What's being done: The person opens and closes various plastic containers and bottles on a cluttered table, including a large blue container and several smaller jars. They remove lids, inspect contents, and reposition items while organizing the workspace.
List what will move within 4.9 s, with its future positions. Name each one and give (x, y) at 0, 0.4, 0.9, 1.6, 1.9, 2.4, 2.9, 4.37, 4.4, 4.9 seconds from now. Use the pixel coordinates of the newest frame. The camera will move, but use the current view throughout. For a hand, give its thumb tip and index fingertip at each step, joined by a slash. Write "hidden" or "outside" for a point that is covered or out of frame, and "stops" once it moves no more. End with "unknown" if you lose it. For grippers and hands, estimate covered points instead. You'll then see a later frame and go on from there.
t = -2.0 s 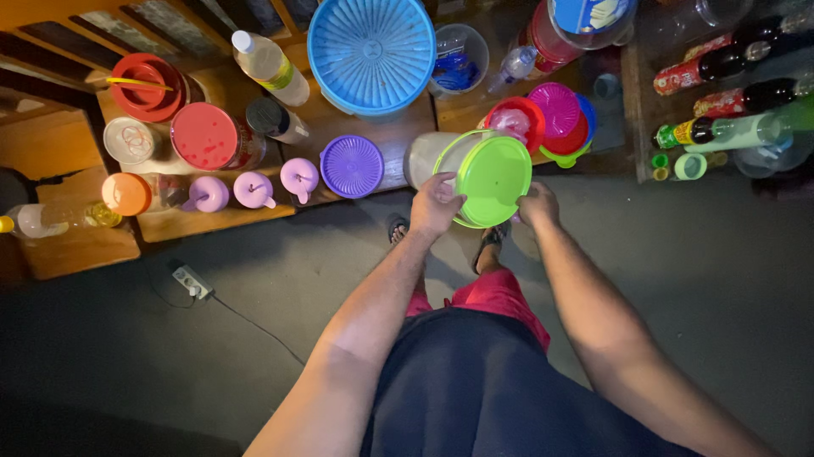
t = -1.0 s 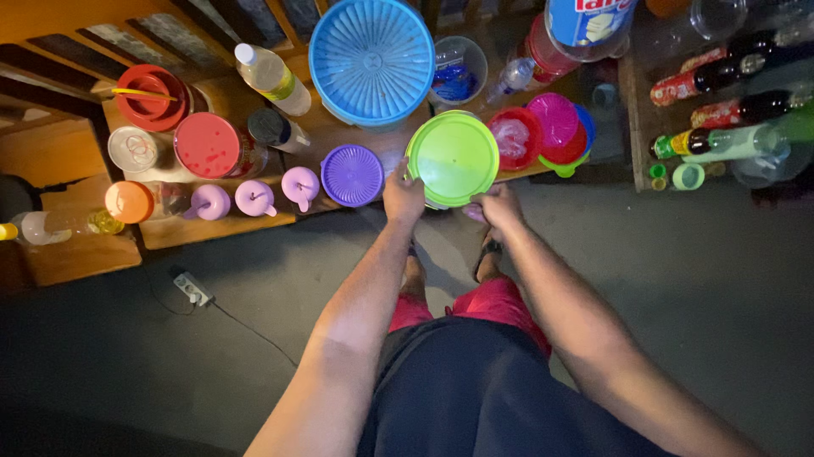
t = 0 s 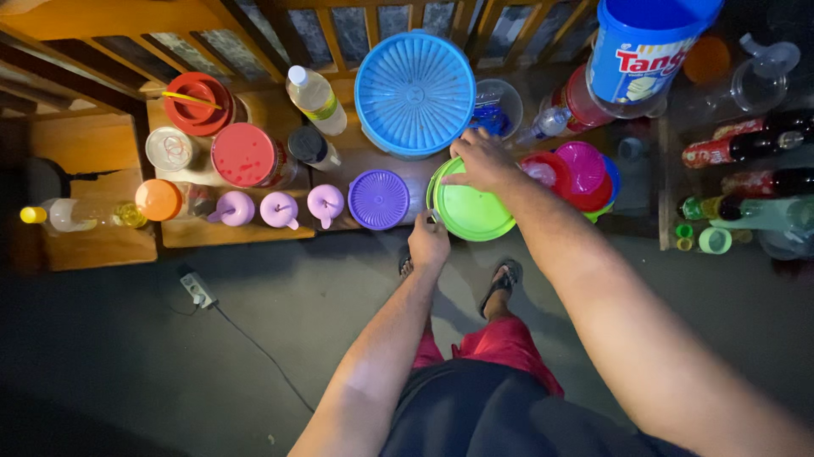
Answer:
clear plastic bucket with green handle: (458, 197) (459, 195) (468, 180) (493, 185) (504, 184) stops
green round lid: (476, 199) (477, 196) (500, 215) (599, 199) (624, 177) (600, 167) (599, 161) (626, 154) stops
large blue ribbed lid: (415, 93) (415, 93) (415, 93) (415, 93) (415, 93) (415, 93) (415, 93) (451, 89) (450, 89) (460, 67)
left hand: (441, 222)/(429, 212) (448, 220)/(431, 203) (428, 205)/(431, 202) (472, 223)/(466, 216) (496, 227)/(493, 217) (537, 238)/(532, 228) (534, 235)/(530, 225) (414, 137)/(414, 132) (414, 137)/(415, 132) (407, 131)/(396, 122)
right hand: (445, 184)/(457, 159) (445, 176)/(461, 150) (514, 199)/(519, 188) (583, 234)/(588, 232) (601, 210)/(606, 208) (591, 197)/(589, 195) (594, 198)/(598, 190) (460, 21)/(464, 23) (461, 21)/(465, 22) outside

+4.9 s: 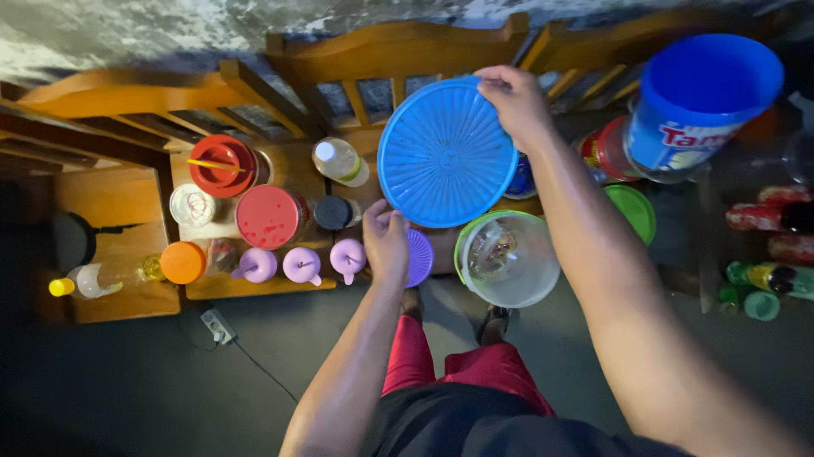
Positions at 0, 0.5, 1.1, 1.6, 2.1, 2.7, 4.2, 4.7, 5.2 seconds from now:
large blue ribbed lid: (448, 152) (719, 291) (678, 296) (647, 234) (640, 232) (627, 226) stops
purple ribbed lid: (412, 258) (412, 258) (412, 258) (412, 258) (412, 258) (412, 258) (392, 277) (382, 302) (642, 264)
left hand: (396, 213)/(386, 202) (618, 298)/(619, 287) (624, 281)/(637, 266) (609, 309)/(615, 287) (619, 313)/(621, 289) (611, 316)/(615, 291) (399, 299)/(377, 284) (371, 310)/(373, 295) (470, 292)/(475, 278)
right hand: (482, 88)/(478, 79) outside (689, 342)/(687, 331) (650, 283)/(660, 280) (637, 281)/(649, 277) (622, 278)/(622, 278) (384, 262)/(365, 254) (391, 293)/(386, 285) (646, 300)/(663, 296)

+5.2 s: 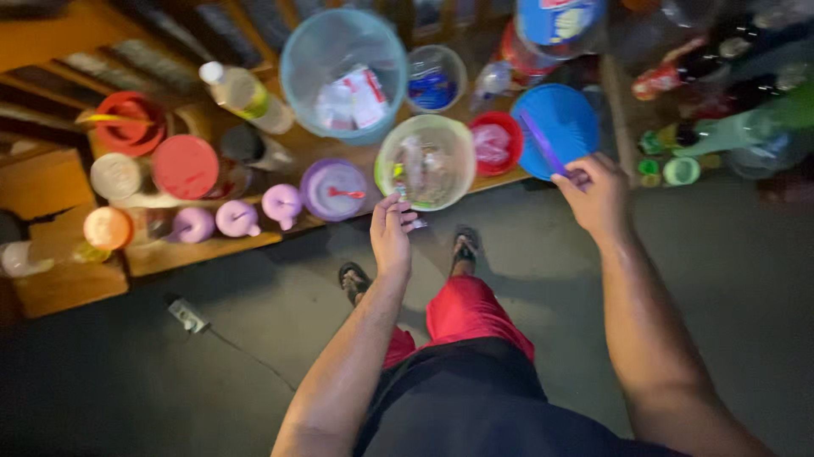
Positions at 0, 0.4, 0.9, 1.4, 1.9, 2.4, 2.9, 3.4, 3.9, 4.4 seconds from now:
purple ribbed lid: (543, 143) (563, 135) (548, 136) (548, 136) (548, 136) (548, 136) (548, 136) (548, 136) hidden hidden
left hand: (393, 208)/(399, 195) (453, 216)/(456, 205) (430, 226)/(433, 216) (331, 254)/(333, 250) (246, 323)/(249, 326) (257, 279)/(255, 270) (272, 286)/(270, 278) (290, 280)/(288, 273) (298, 267)/(298, 260) (282, 217)/(305, 213)
right hand: (552, 178)/(566, 170) (555, 165)/(557, 158) (535, 177)/(537, 168) (421, 285)/(418, 283) (314, 292)/(312, 288) (287, 214)/(294, 200) (284, 220)/(273, 184) (284, 215)/(271, 180) (286, 216)/(269, 185) (287, 219)/(275, 204)

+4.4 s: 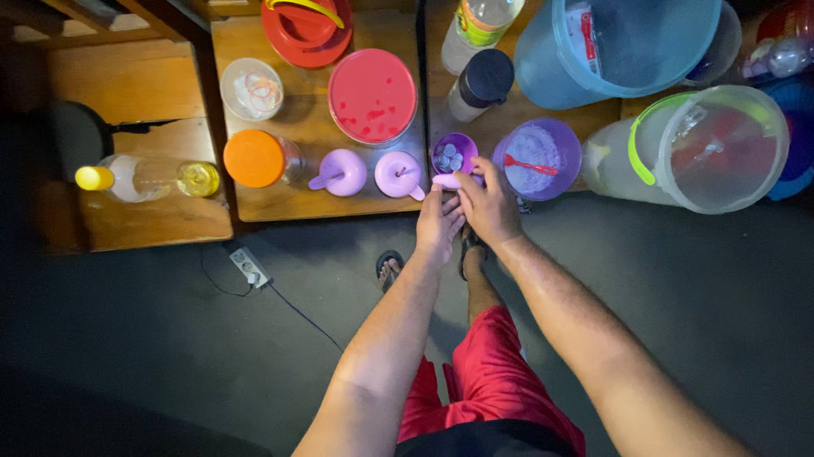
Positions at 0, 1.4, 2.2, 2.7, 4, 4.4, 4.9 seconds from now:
lilac apple-shaped jar lid: (455, 182) (467, 152) stops
small purple jar: (453, 155) (437, 171) stops
lilac apple-shaped jar lid: (397, 174) (397, 174) (397, 174) (386, 183) (385, 187) stops
small purple jar: (397, 178) (397, 178) (397, 178) (388, 186) (388, 190) stops
left hand: (434, 187)/(447, 185) (448, 195)/(434, 184) (380, 208)/(368, 199) (384, 200)/(372, 187) (400, 219)/(376, 191) (408, 215)/(365, 192) (403, 217)/(368, 189)
right hand: (461, 195)/(458, 173) (468, 168)/(478, 141) (404, 211)/(413, 195) (396, 212)/(401, 209) (401, 212)/(403, 220) (409, 211)/(418, 223) (447, 197)/(443, 204)

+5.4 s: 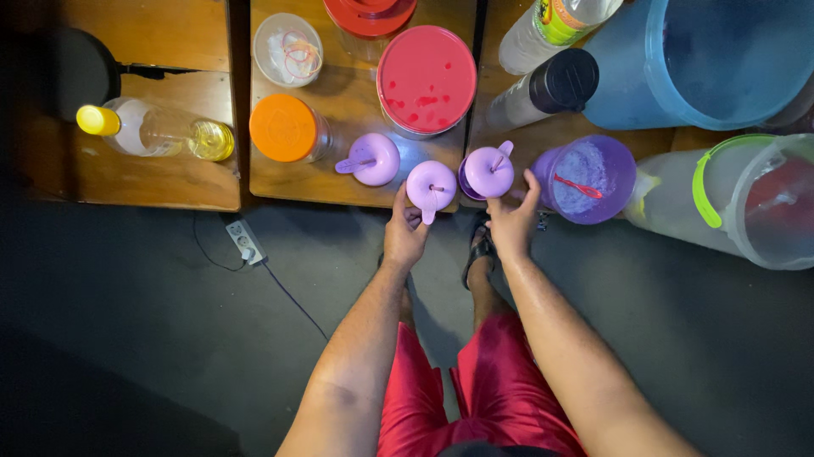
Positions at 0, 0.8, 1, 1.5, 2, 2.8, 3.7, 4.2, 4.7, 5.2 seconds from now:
lilac apple-shaped jar lid: (488, 171) (510, 151) stops
lilac apple-shaped jar lid: (431, 185) (433, 190) (433, 190) (430, 203) (428, 195) (422, 188) (416, 199) (423, 199) (434, 187) (451, 175)
small purple jar: (430, 189) (432, 194) (431, 194) (429, 207) (425, 201) (422, 191) (430, 170) (427, 179) (426, 161) (418, 164)
left hand: (432, 217)/(403, 182) (429, 221)/(406, 185) (425, 221)/(405, 186) (412, 224)/(409, 201) (414, 218)/(411, 201) (410, 216)/(409, 198) (439, 210)/(402, 175) (435, 219)/(399, 179) (429, 211)/(410, 177) (434, 202)/(391, 162)
right hand: (490, 197)/(522, 177) (508, 165)/(518, 154) (483, 202)/(501, 193) (429, 234)/(450, 179) (408, 225)/(424, 171) (407, 214)/(414, 161) (421, 220)/(419, 191) (423, 217)/(429, 183) (445, 192)/(434, 173) (462, 182)/(448, 171)

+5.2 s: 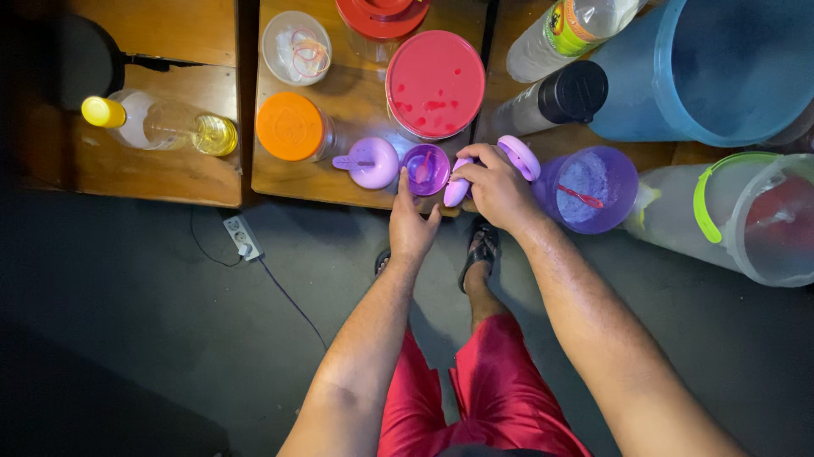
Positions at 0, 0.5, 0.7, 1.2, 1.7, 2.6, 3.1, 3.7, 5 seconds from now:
lilac apple-shaped jar lid: (458, 182) (458, 179) (460, 168) (458, 164) (432, 172) (430, 156) stops
tumbler bottle with black cap: (555, 99) (555, 99) (555, 99) (555, 99) (555, 99) (555, 99) (580, 83) (574, 68) (595, 67)
left hand: (439, 208)/(399, 166) (440, 208)/(410, 177) (441, 205)/(418, 182) (449, 209)/(434, 184) (437, 210)/(413, 182) (423, 209)/(423, 202) (542, 133)/(516, 78) (556, 103)/(549, 54) (575, 108)/(567, 62)
right hand: (469, 189)/(456, 178) (472, 180)/(451, 160) (474, 176)/(462, 142) (454, 181)/(459, 146) (452, 193)/(456, 158) (502, 194)/(502, 179) (555, 110)/(608, 51) (546, 99)/(578, 40) (588, 98)/(568, 44)

